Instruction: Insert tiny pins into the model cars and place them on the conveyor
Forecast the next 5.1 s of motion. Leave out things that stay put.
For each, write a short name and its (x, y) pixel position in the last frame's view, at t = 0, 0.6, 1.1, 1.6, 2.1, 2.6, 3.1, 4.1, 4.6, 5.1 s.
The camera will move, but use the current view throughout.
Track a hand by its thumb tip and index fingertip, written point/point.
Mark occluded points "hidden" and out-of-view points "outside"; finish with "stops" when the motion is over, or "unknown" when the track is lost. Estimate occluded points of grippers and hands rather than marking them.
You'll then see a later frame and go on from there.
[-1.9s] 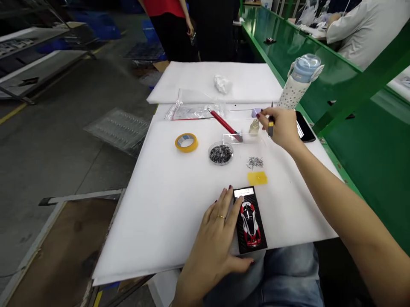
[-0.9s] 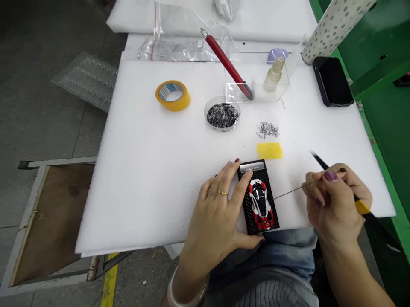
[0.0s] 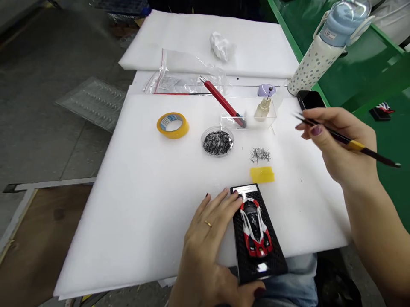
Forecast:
black tweezers with yellow band: (349, 142) (287, 137) (291, 139) (288, 141) (289, 142) (291, 144) (301, 154) (324, 155) (338, 165) (317, 192)
left hand: (265, 282)/(242, 204) (270, 280)/(243, 205) (273, 286)/(244, 207) (270, 287)/(244, 208) (268, 282)/(243, 207) (269, 286)/(244, 207) (266, 278)/(244, 208) (263, 270)/(243, 210) (267, 271)/(245, 211) (267, 273)/(246, 210)
right hand: (318, 126)/(303, 117) (259, 147)/(270, 149) (263, 147)/(272, 150) (257, 150)/(268, 151) (255, 150)/(267, 150) (259, 153)/(267, 155) (263, 158)/(278, 160) (285, 159)/(300, 162) (301, 167)/(309, 169) (286, 197)/(286, 204)

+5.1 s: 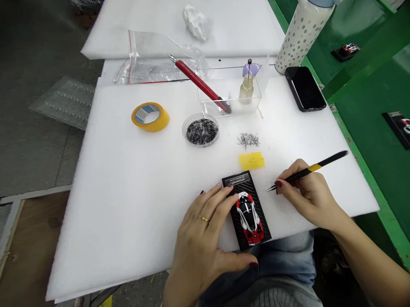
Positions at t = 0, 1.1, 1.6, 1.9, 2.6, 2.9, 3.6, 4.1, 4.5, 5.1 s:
red and white model car on black base: (247, 211) (249, 213) (251, 212) (250, 213) (250, 216) (251, 216) (250, 216) (249, 216) (249, 216) (258, 215)
black tweezers with yellow band: (307, 171) (318, 170) (298, 160) (299, 160) (304, 210) (301, 212) (301, 212) (301, 213) (301, 213) (305, 239)
left hand: (260, 255)/(237, 197) (271, 270)/(240, 192) (258, 246)/(240, 193) (260, 248)/(239, 194) (262, 281)/(222, 192) (267, 279)/(223, 195) (269, 284)/(221, 195) (263, 288)/(220, 196) (262, 281)/(220, 195) (277, 270)/(233, 205)
right hand: (276, 180)/(277, 187) (277, 168)/(281, 176) (260, 155)/(270, 161) (264, 155)/(272, 161) (278, 198)/(281, 210) (274, 204)/(274, 210) (273, 204)/(275, 211) (275, 204)/(276, 209) (274, 206)/(276, 211) (261, 235)/(280, 227)

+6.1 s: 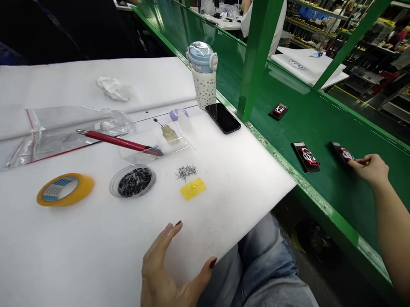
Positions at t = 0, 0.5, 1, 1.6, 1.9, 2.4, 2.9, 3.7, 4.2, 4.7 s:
red and white model car on black base: (343, 154) (300, 161) (300, 161) (300, 161) (300, 161) (300, 161) (300, 161) (300, 161) hidden hidden
red and white model car on black base: (306, 157) (202, 237) (220, 235) (223, 233) (223, 234) (222, 235) (213, 243) (213, 244) (219, 238) (203, 248)
black tweezers with yellow band: (224, 237) (224, 238) (180, 131) (234, 212) (237, 206) (187, 119) (240, 147) (239, 155) (232, 151) (333, 136)
thin glue needle with dark knob: (160, 125) (160, 125) (147, 123) (218, 214) (221, 213) (163, 116) stops
left hand: (203, 248)/(174, 226) (208, 255)/(172, 227) (205, 270)/(182, 226) (208, 265)/(182, 227) (208, 267)/(182, 227) (208, 267)/(182, 227) (205, 264)/(183, 228) (205, 264)/(183, 229) (208, 267)/(183, 227) (204, 259)/(182, 228)
right hand: (349, 150)/(369, 160) (201, 239)/(207, 238) (147, 116)/(161, 129) (209, 200)/(225, 213) (206, 193)/(224, 201) (139, 96)/(165, 111) (225, 162)/(232, 165) (219, 164)/(233, 165) (202, 161)/(221, 161) (318, 133)/(330, 134)

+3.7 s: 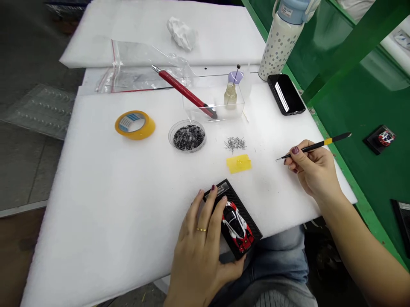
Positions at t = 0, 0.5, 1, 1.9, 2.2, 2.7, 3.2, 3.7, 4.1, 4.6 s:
red and white model car on black base: (235, 221) (240, 218) (228, 222) (238, 219) (243, 224) (245, 230) (244, 225) (242, 221) (243, 222) (253, 222)
red and white model car on black base: (381, 139) (381, 139) (381, 139) (316, 139) stops
black tweezers with yellow band: (317, 146) (308, 137) outside (375, 141) (264, 114) (267, 111) (284, 154) (281, 166) (284, 166) (277, 223)
left hand: (235, 240)/(224, 200) (235, 243)/(225, 199) (237, 236)/(225, 200) (233, 241)/(226, 199) (235, 241)/(226, 199) (241, 240)/(226, 200) (241, 239)/(225, 199) (241, 241)/(225, 199) (240, 242)/(224, 200) (248, 280)/(212, 198)
right hand: (290, 148)/(294, 154) (267, 138)/(281, 145) outside (381, 103)/(315, 116) (237, 120)/(248, 125) (237, 125)/(250, 125) (254, 153)/(264, 158) (246, 160)/(255, 164) (249, 158)/(259, 164) (259, 214)/(264, 224)

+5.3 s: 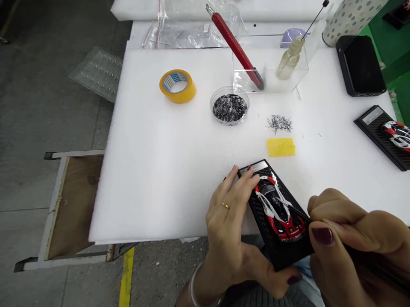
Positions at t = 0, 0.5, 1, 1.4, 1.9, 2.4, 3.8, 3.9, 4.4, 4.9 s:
red and white model car on black base: (277, 212) (277, 212) (278, 212) (278, 212) (278, 211) (278, 212) (276, 212) (276, 211) (302, 200) (311, 199)
black tweezers with yellow band: (356, 253) (354, 253) (352, 251) (353, 251) (354, 251) (364, 215) (351, 250) (350, 246) (387, 234) (386, 217)
left hand: (310, 298)/(256, 178) (311, 297)/(256, 177) (312, 306)/(256, 177) (323, 304)/(257, 177) (321, 302)/(257, 177) (308, 292)/(257, 178) (293, 281)/(271, 193) (299, 284)/(271, 193) (359, 247)/(297, 182) (317, 216)/(298, 185)
right hand: (301, 219)/(335, 251) (300, 223)/(338, 259) (303, 223)/(337, 255) (300, 219)/(333, 254) (300, 217)/(333, 247) (355, 216)/(339, 209) (296, 265)/(303, 215) (297, 262)/(306, 214) (312, 209)/(336, 205) (324, 203)/(344, 195)

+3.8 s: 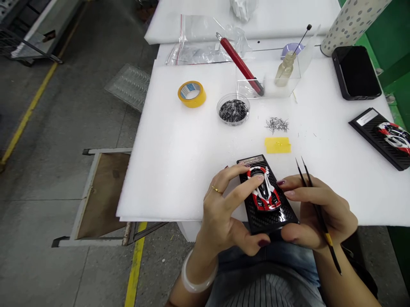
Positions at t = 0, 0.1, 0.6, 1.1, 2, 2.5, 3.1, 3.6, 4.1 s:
red and white model car on black base: (265, 193) (265, 192) (292, 189) (299, 187) (297, 192) (296, 193) (296, 193) (297, 194) (296, 197)
black tweezers with yellow band: (321, 220) (322, 219) (365, 218) (365, 204) (355, 196) (356, 197) (355, 196) (354, 197) (352, 203)
left hand: (274, 246)/(262, 179) (279, 249)/(262, 179) (341, 231)/(286, 172) (303, 202)/(287, 175) (289, 201)/(296, 185) (291, 203)/(295, 186) (289, 201)/(296, 186) (289, 202)/(296, 186) (289, 206)/(298, 187)
right hand: (278, 234)/(285, 194) (279, 234)/(289, 194) (301, 197)/(322, 194) (311, 191)/(329, 186) (308, 194)/(325, 185) (308, 194)/(326, 185) (307, 194)/(325, 185) (307, 195)/(324, 185) (307, 200)/(326, 190)

